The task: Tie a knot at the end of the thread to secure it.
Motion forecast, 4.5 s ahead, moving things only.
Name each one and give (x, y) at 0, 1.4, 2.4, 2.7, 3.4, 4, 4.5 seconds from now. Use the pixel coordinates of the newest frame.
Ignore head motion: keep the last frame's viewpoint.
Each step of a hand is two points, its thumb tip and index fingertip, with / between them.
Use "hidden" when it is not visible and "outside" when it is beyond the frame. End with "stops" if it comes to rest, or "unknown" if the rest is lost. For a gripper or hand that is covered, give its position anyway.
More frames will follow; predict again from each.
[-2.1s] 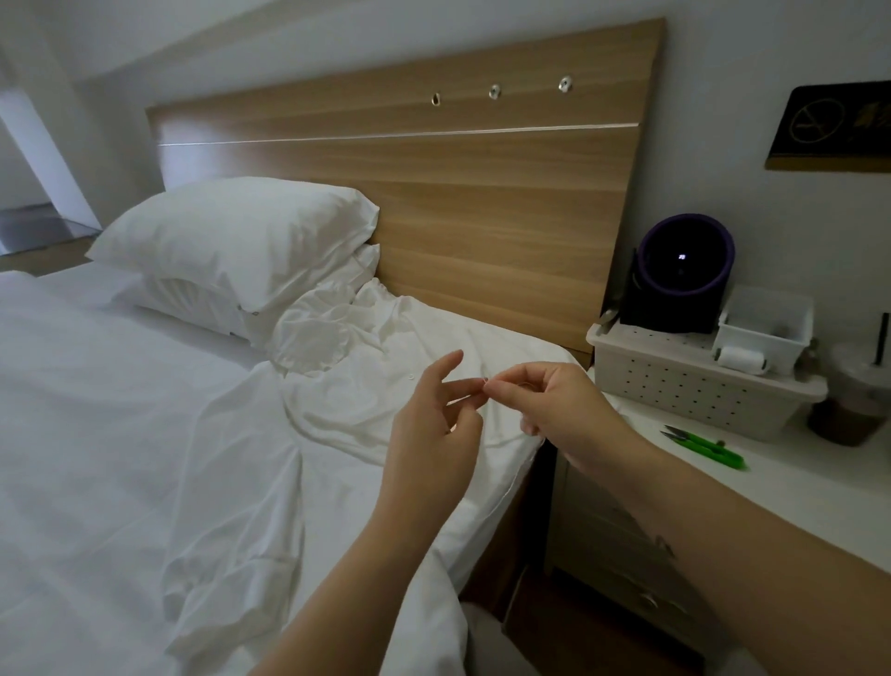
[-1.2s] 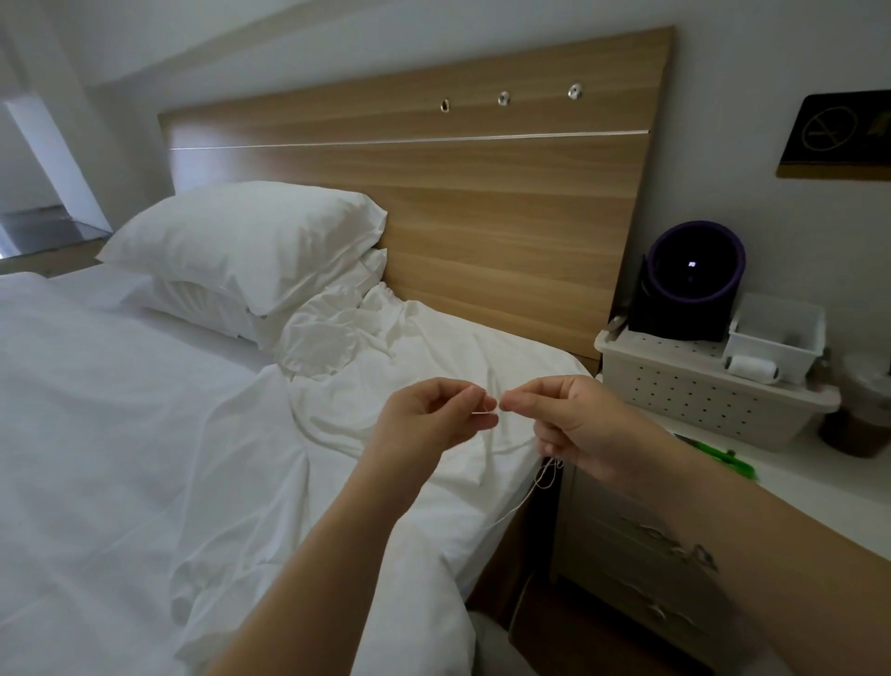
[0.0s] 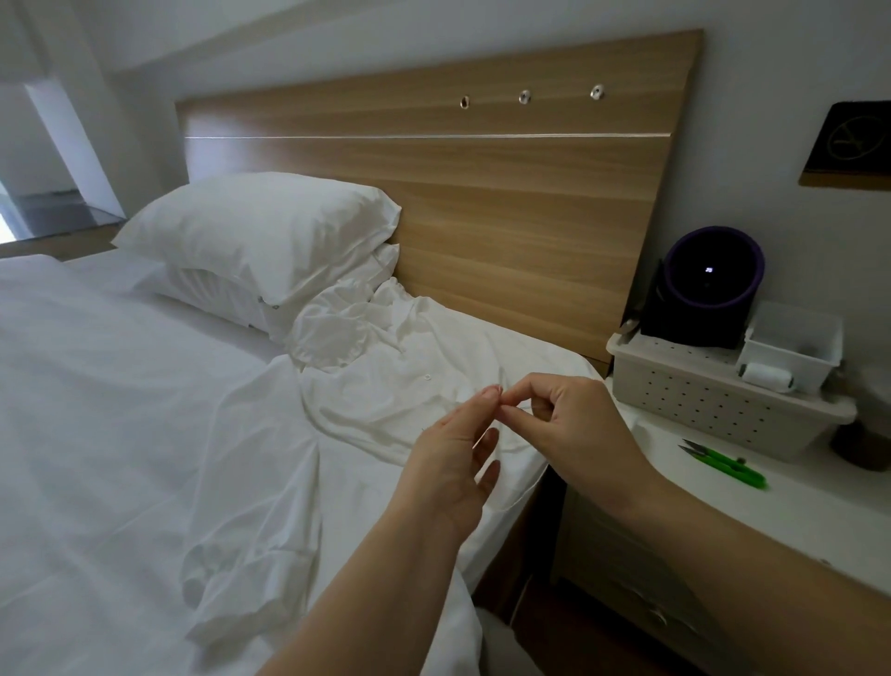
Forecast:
sewing needle with white thread: (498, 404) (481, 418) (492, 419) (497, 402) (489, 401) (495, 393) (481, 397)
left hand: (503, 393)/(507, 393) (496, 411)/(489, 424) (481, 391)/(492, 392) (489, 399)/(499, 403) (494, 403)/(505, 415) (494, 393)/(504, 407) (485, 383)/(495, 383)
right hand: (489, 397)/(491, 401) (481, 404)/(487, 408) (483, 423)/(484, 428) (500, 389)/(482, 376) (485, 390)/(477, 393) (495, 385)/(479, 388) (473, 416)/(462, 425)

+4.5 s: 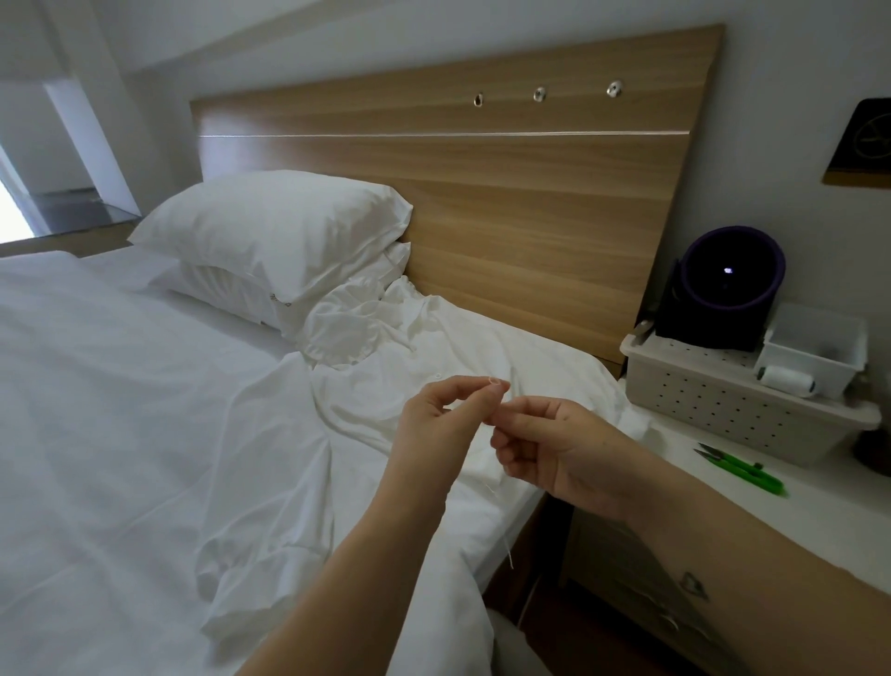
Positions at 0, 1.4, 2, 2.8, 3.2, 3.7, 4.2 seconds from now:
sewing needle with white thread: (497, 397) (491, 395) (496, 379) (483, 391) (483, 393) (453, 409) (431, 425)
left hand: (501, 383)/(511, 383) (490, 364)/(503, 367) (471, 383)/(473, 358) (471, 395)/(469, 386) (463, 392)/(463, 390) (418, 341)/(426, 342) (238, 328)/(245, 323)
right hand: (489, 416)/(477, 425) (490, 412)/(467, 394) (493, 367)/(497, 374) (481, 384)/(482, 386) (485, 387)/(485, 393) (476, 381)/(476, 390) (469, 375)/(473, 387)

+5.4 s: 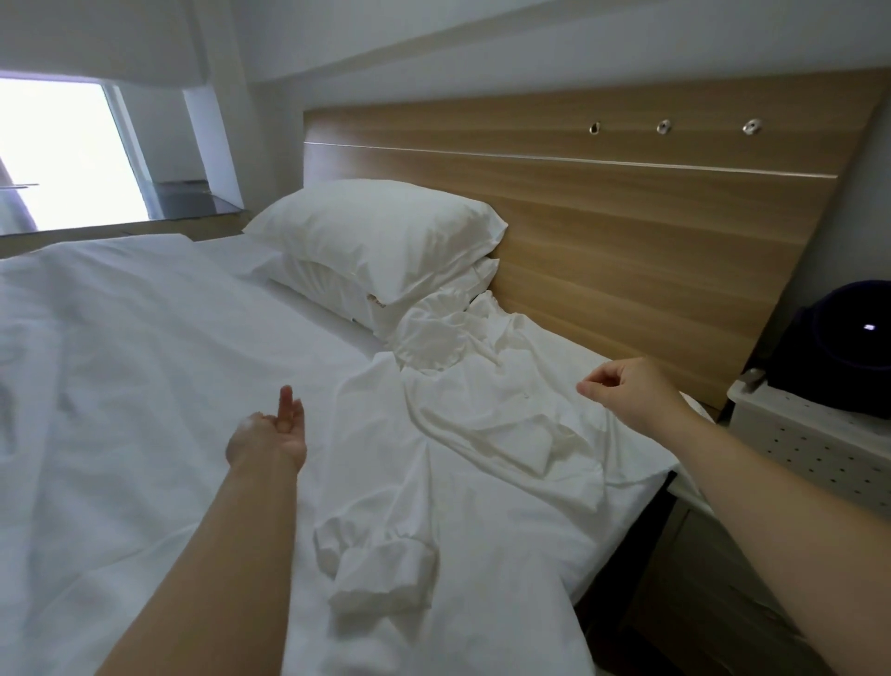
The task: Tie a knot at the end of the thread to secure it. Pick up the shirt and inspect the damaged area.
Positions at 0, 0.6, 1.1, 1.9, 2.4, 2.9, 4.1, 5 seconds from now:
white long-sleeved shirt: (459, 411) (459, 411) (459, 411) (459, 411) (459, 411) (459, 411) (459, 411) (554, 406)
sewing needle with white thread: (574, 389) (624, 395) (651, 406) (547, 355) (562, 334) (653, 352) (755, 381) (611, 429)
left hand: (260, 423)/(259, 406) (211, 424)/(215, 412) (214, 439)/(213, 430) (428, 394)/(424, 373) (517, 329)/(536, 365) (616, 360)/(628, 396) (584, 436)/(582, 401) (493, 315)/(499, 349)
right hand: (576, 382)/(581, 393) (626, 387)/(624, 404) (639, 382)/(636, 386) (554, 353)/(545, 353) (563, 314)/(550, 307) (647, 304)/(637, 327) (792, 351)/(764, 356) (573, 462)/(589, 407)

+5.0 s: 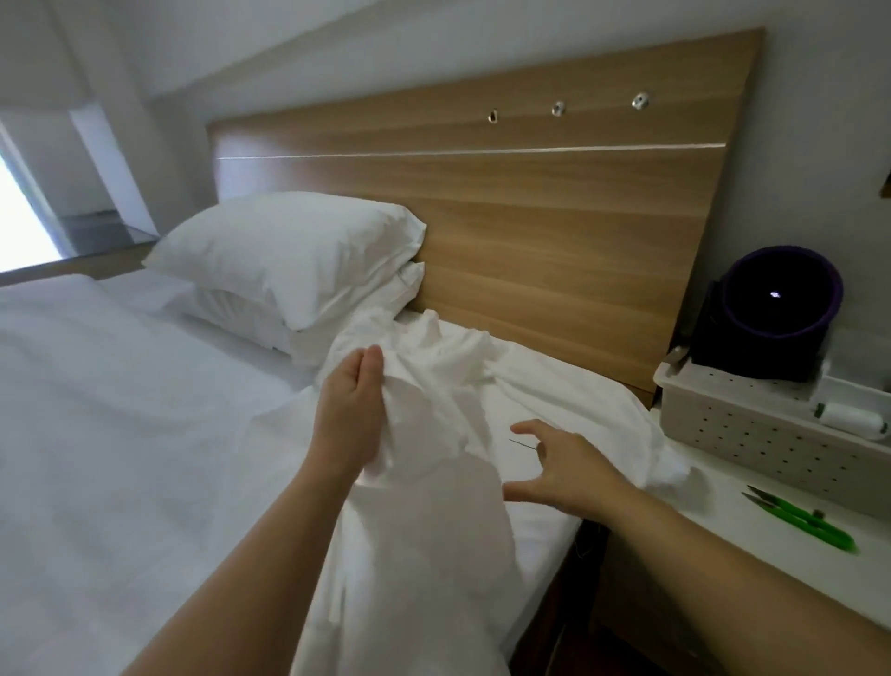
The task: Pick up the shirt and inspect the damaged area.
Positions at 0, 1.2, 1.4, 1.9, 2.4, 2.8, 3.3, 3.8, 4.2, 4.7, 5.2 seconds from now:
white long-sleeved shirt: (425, 453) (371, 648) (403, 617) (379, 639) (380, 618) (387, 611) (378, 586) (361, 572) (399, 564) (416, 587) (452, 539)
sewing needle with white thread: (525, 445) (525, 502) (525, 514) (493, 564) (549, 584) (596, 600) (587, 660) (498, 354) (540, 315) (586, 414) (601, 365)
left hand: (371, 342)/(386, 378) (450, 631)/(443, 573) (449, 651)/(451, 627) (462, 588)/(414, 605) (440, 565)/(428, 577) (451, 573)/(405, 560) (432, 425)/(400, 438) (455, 277)/(423, 300) (404, 321)/(414, 316) (497, 471)/(465, 381) (530, 417)/(465, 390)
right hand: (484, 492)/(505, 421) (424, 642)/(430, 612) (484, 553)/(489, 554) (445, 623)/(463, 609) (468, 574)/(477, 578) (523, 446)/(521, 447) (498, 473)/(503, 483) (457, 425)/(450, 423) (481, 339)/(491, 363) (541, 423)/(539, 444) (570, 383)/(557, 412)

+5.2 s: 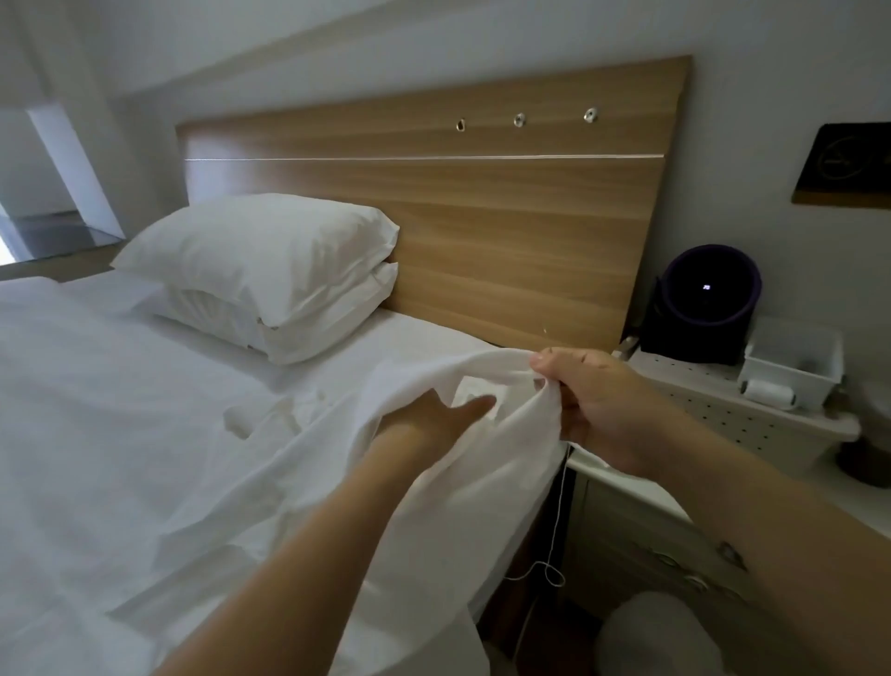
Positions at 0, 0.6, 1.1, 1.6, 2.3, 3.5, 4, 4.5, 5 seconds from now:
white long-sleeved shirt: (425, 502) (408, 515) (407, 514) (387, 473) (341, 546) (334, 583) (319, 567) (327, 592) (324, 590)
sewing needle with white thread: (546, 339) (535, 326) (519, 272) (522, 240) hidden hidden (543, 347) hidden hidden
left hand: (492, 392)/(436, 373) (482, 421)/(482, 421) (488, 393)/(474, 350) (324, 281)/(336, 300) (304, 469)/(305, 457) (303, 582)/(272, 560) (214, 422)/(185, 459) (207, 514)/(211, 525) (174, 479)/(188, 492)
right hand: (521, 356)/(510, 379) (479, 326)/(492, 355) (469, 299)/(439, 313) (481, 259)/(499, 274) (445, 374)/(438, 390) (487, 367)/(475, 372) (491, 325)/(483, 336) (478, 411)/(482, 429) (477, 415)/(487, 440)

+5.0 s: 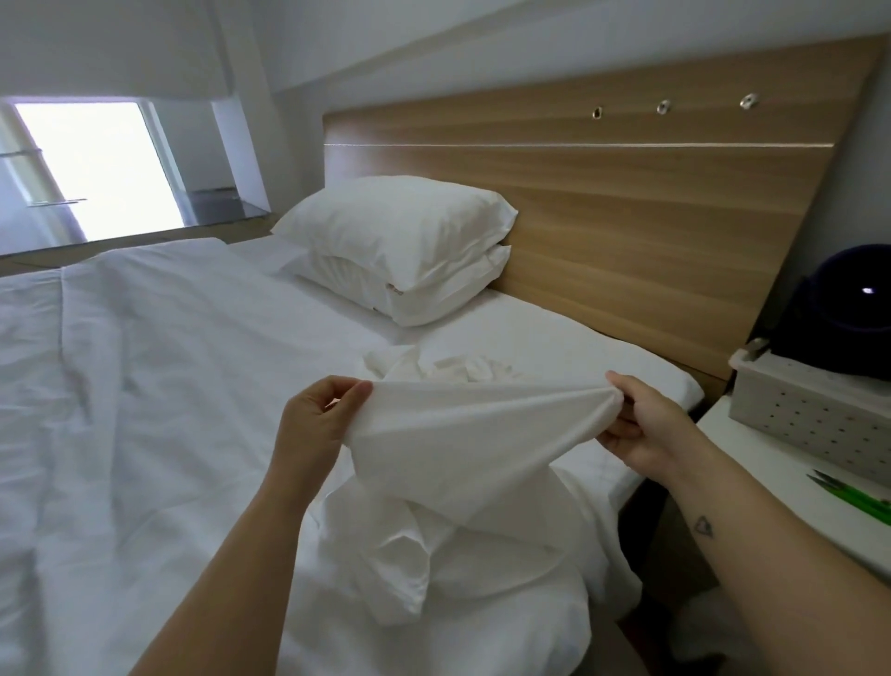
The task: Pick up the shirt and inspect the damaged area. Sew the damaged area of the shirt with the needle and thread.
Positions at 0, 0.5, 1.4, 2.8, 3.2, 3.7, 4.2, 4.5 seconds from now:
white long-sleeved shirt: (466, 488) (471, 482) (466, 505) (513, 445) (507, 512) (501, 505) (478, 395) (438, 376)
sewing needle with white thread: hidden hidden hidden (593, 222) (563, 266) (531, 312) hidden hidden
left hand: (365, 382)/(373, 393) (366, 368)/(385, 394) (444, 383)/(445, 381) (485, 282)/(508, 269) (493, 387)/(510, 379) (540, 396)/(506, 386) (420, 174)/(442, 175) (421, 163)/(409, 182)
right hand: (604, 375)/(615, 395) (609, 365)/(617, 380) (456, 406)/(475, 408) (526, 253)/(505, 232) (500, 391)/(477, 382) (486, 339)/(504, 340) (529, 164)/(547, 163) (531, 166)/(548, 169)

